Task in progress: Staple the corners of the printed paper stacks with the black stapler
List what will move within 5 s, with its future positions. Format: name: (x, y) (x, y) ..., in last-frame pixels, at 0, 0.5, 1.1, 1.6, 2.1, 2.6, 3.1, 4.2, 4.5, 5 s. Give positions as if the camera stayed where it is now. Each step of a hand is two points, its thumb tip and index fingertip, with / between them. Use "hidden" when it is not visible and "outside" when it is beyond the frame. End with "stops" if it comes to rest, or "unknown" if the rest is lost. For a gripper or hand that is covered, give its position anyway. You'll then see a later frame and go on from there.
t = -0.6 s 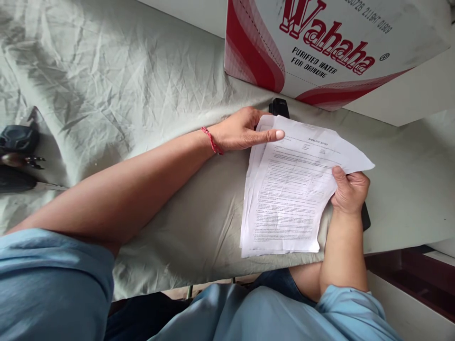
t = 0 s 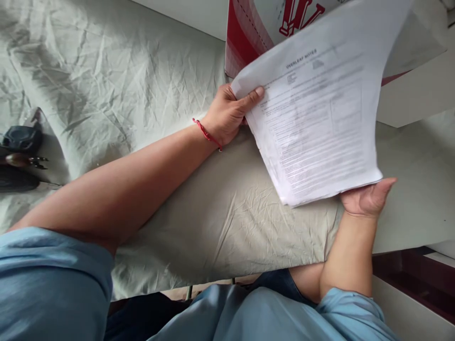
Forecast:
stack of printed white papers: (320, 118) (358, 120) (342, 135) (344, 131) (343, 134) (289, 190) (286, 197) (289, 198) (289, 197) (297, 194)
left hand: (270, 91)/(266, 93) (282, 114)/(273, 107) (277, 156)/(280, 142) (287, 149)/(280, 137) (284, 123)/(267, 141) (273, 164)/(247, 158) (272, 167)/(246, 159) (275, 166)/(248, 158) (275, 169)/(247, 159) (273, 157)/(259, 153)
right hand: (393, 177)/(353, 160) (358, 181)/(394, 159) (340, 187)/(368, 169) unknown

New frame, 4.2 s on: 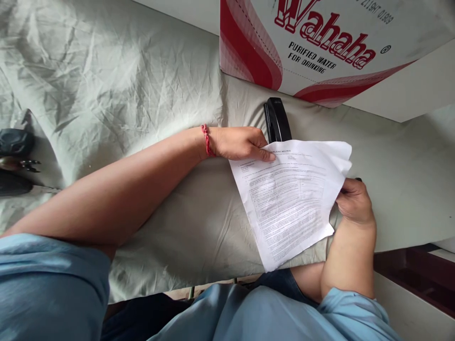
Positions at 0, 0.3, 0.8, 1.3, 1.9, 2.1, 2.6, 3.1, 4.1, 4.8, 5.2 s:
stack of printed white papers: (289, 197) (289, 197) (298, 193) (295, 207) (294, 209) (297, 217) (296, 202) (298, 203) (299, 194) (297, 190) (297, 190)
left hand: (274, 164)/(246, 157) (274, 167)/(245, 158) (272, 156)/(258, 152) (266, 146)/(259, 155) (258, 145)/(258, 154) (260, 146)/(256, 154) (261, 131)/(272, 131) (266, 144)/(291, 142) (281, 107)/(273, 132) (292, 130)/(253, 143) (291, 131)/(256, 140)
right hand: (315, 189)/(322, 189) (342, 190)/(317, 180) (332, 171)/(328, 175) unknown

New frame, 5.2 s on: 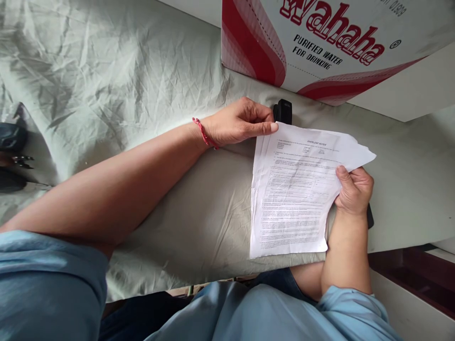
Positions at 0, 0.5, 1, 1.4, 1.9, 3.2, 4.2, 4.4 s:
stack of printed white papers: (299, 189) (296, 178) (348, 124) (358, 129) (334, 136) (297, 209) (293, 206) (295, 202)
left hand: (295, 128)/(258, 137) (288, 126)/(254, 129) (294, 126)/(264, 125) (281, 150)/(273, 135) (282, 152)/(280, 139) (258, 168)/(259, 158) (252, 147)/(265, 135) (256, 136)/(269, 128)
right hand: (335, 164)/(336, 167) (337, 171)/(338, 162) (380, 171)/(398, 167) (399, 203)/(442, 169) (337, 183)/(357, 169) (323, 178)/(325, 187) (319, 164)/(323, 170) (325, 164)/(328, 169)

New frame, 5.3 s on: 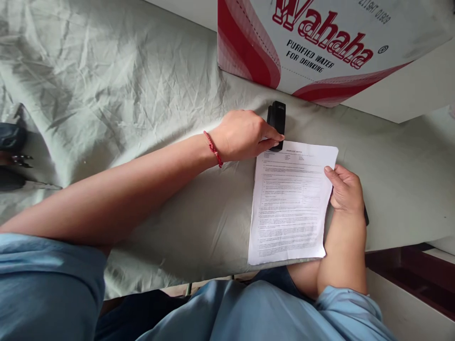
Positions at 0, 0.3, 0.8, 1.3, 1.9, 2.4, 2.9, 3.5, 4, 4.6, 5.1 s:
stack of printed white papers: (291, 202) (290, 219) (289, 191) (290, 186) (294, 181) (293, 182) (291, 187) (314, 130) (347, 113) (351, 120) (342, 126)
black stapler: (277, 125) (274, 128) (269, 115) stops
left hand: (271, 138)/(280, 142) (279, 115)/(279, 114) (281, 148)/(257, 144) (280, 136)/(258, 137) (277, 140)/(273, 134) (277, 149)/(278, 136) (283, 145)/(269, 143) (281, 98)/(265, 96) (279, 129)/(267, 115) (270, 150)/(273, 132) (277, 147)/(275, 137)
right hand: (321, 165)/(320, 166) (318, 181)/(321, 179) (326, 163)/(328, 164) (328, 163)/(331, 162) (335, 163)/(336, 163) (340, 162)/(345, 163) (338, 164)/(343, 160) (399, 184)/(349, 162) (350, 185)/(385, 163) (347, 194)/(380, 169) (331, 186)/(356, 161)

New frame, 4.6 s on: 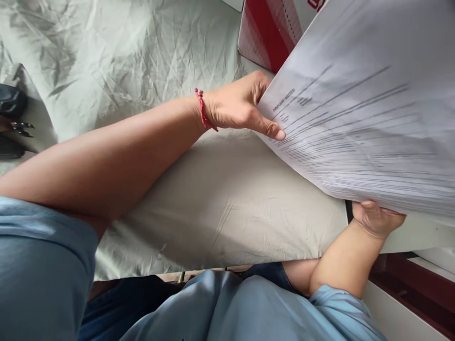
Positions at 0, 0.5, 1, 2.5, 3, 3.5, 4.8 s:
stack of printed white papers: (370, 123) (358, 128) (314, 183) (291, 206) (284, 207) (285, 207) (287, 201)
black stapler: (292, 107) (292, 107) (292, 107) (292, 107) (292, 107) (292, 107) (289, 118)
left hand: (285, 145)/(287, 127) (291, 143)/(288, 133) (278, 170)/(270, 160) (266, 150)/(269, 143) (260, 144)/(271, 142) (263, 141)/(274, 132) (285, 136)/(296, 141)
right hand: (352, 198)/(386, 176) (336, 188)/(363, 166) (417, 191)/(362, 178) (317, 172)/(320, 178) (326, 165)/(323, 172) (326, 161)/(327, 170) (328, 164)/(327, 169)

